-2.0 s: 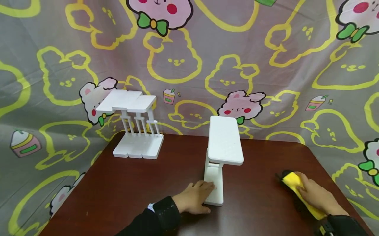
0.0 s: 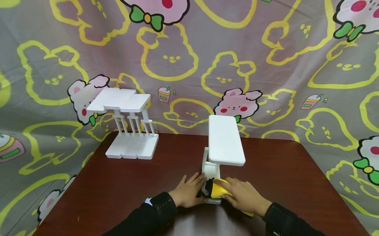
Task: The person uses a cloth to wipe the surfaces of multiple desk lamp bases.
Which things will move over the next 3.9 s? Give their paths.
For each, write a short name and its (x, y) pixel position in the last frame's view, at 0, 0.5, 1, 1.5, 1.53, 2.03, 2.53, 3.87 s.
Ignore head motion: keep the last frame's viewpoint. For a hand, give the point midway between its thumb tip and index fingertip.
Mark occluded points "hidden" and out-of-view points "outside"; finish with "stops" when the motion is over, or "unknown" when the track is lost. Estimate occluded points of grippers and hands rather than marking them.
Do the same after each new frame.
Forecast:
yellow and black cloth: (219, 189) (221, 186) (227, 175) (227, 180) (227, 181) (228, 192) (211, 176) (196, 183)
right hand: (213, 189) (216, 188) (224, 173) (225, 179) (225, 181) (225, 190) (209, 177) (195, 178)

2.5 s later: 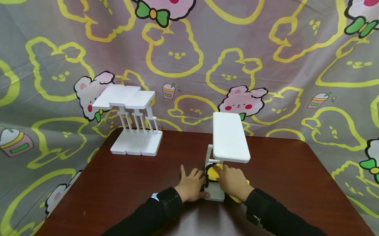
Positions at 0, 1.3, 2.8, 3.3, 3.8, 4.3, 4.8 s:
yellow and black cloth: (215, 174) (200, 180) (223, 176) (222, 176) (227, 197) (226, 173) (225, 188)
left hand: (205, 186) (193, 176) (207, 178) stops
right hand: (212, 175) (199, 176) (220, 175) (219, 174) (224, 193) (224, 171) (221, 187)

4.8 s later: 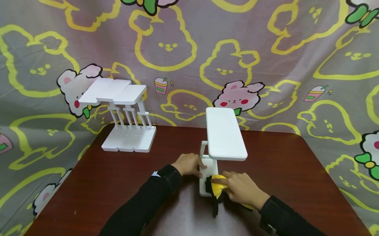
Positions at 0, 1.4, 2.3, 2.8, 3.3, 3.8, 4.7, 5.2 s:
large white folding desk lamp: (216, 155) (217, 156) (256, 140) (264, 135) (261, 133) stops
small white folding desk lamp: (143, 114) (143, 114) (143, 114) (143, 114) (149, 119) (155, 125) (206, 163) (207, 162)
yellow and black cloth: (219, 186) (206, 207) (323, 202) (305, 196) (282, 185) (282, 184) (255, 182) (211, 179)
left hand: (202, 173) (202, 172) (235, 166) (234, 154) unknown
right hand: (215, 185) (205, 205) (313, 190) (295, 189) (275, 178) (277, 175) (248, 175) (207, 177)

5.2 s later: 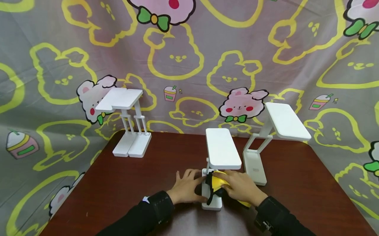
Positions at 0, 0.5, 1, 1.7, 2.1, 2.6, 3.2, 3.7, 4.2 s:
yellow and black cloth: (219, 184) (221, 204) (210, 184) (214, 191) (219, 186) (221, 198) (230, 180) (230, 191) (231, 203)
right hand: (215, 181) (217, 202) (208, 182) (211, 191) (214, 186) (217, 196) (226, 177) (226, 187) (226, 198)

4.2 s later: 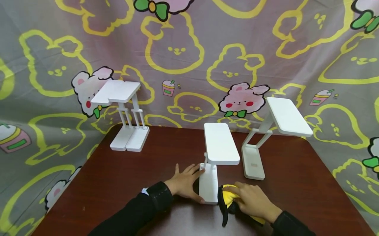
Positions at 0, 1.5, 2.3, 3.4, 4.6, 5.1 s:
small white folding desk lamp: hidden (212, 161) (212, 160) (219, 144) (227, 131) (227, 131)
small white folding desk lamp: (137, 111) (137, 111) (137, 111) (137, 111) (137, 112) (147, 120)
yellow and black cloth: (229, 198) (215, 191) (206, 191) (244, 199) (276, 193) (274, 189)
right hand: (225, 194) (211, 190) (204, 186) (241, 196) (272, 191) (268, 186)

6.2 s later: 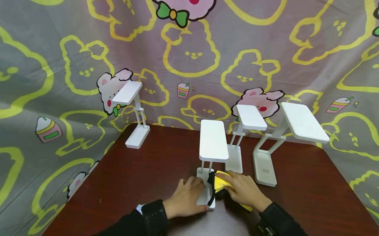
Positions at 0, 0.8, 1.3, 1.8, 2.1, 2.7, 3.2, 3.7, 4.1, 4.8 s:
yellow and black cloth: (222, 184) (215, 209) (204, 186) (209, 204) (214, 183) (218, 196) (227, 184) (229, 188) (229, 214) (230, 198)
left hand: (204, 196) (199, 188) (198, 188) (197, 190) (199, 188) stops
right hand: (217, 181) (211, 204) (202, 184) (206, 200) (210, 182) (215, 195) (219, 176) (219, 179) (220, 206) (220, 190)

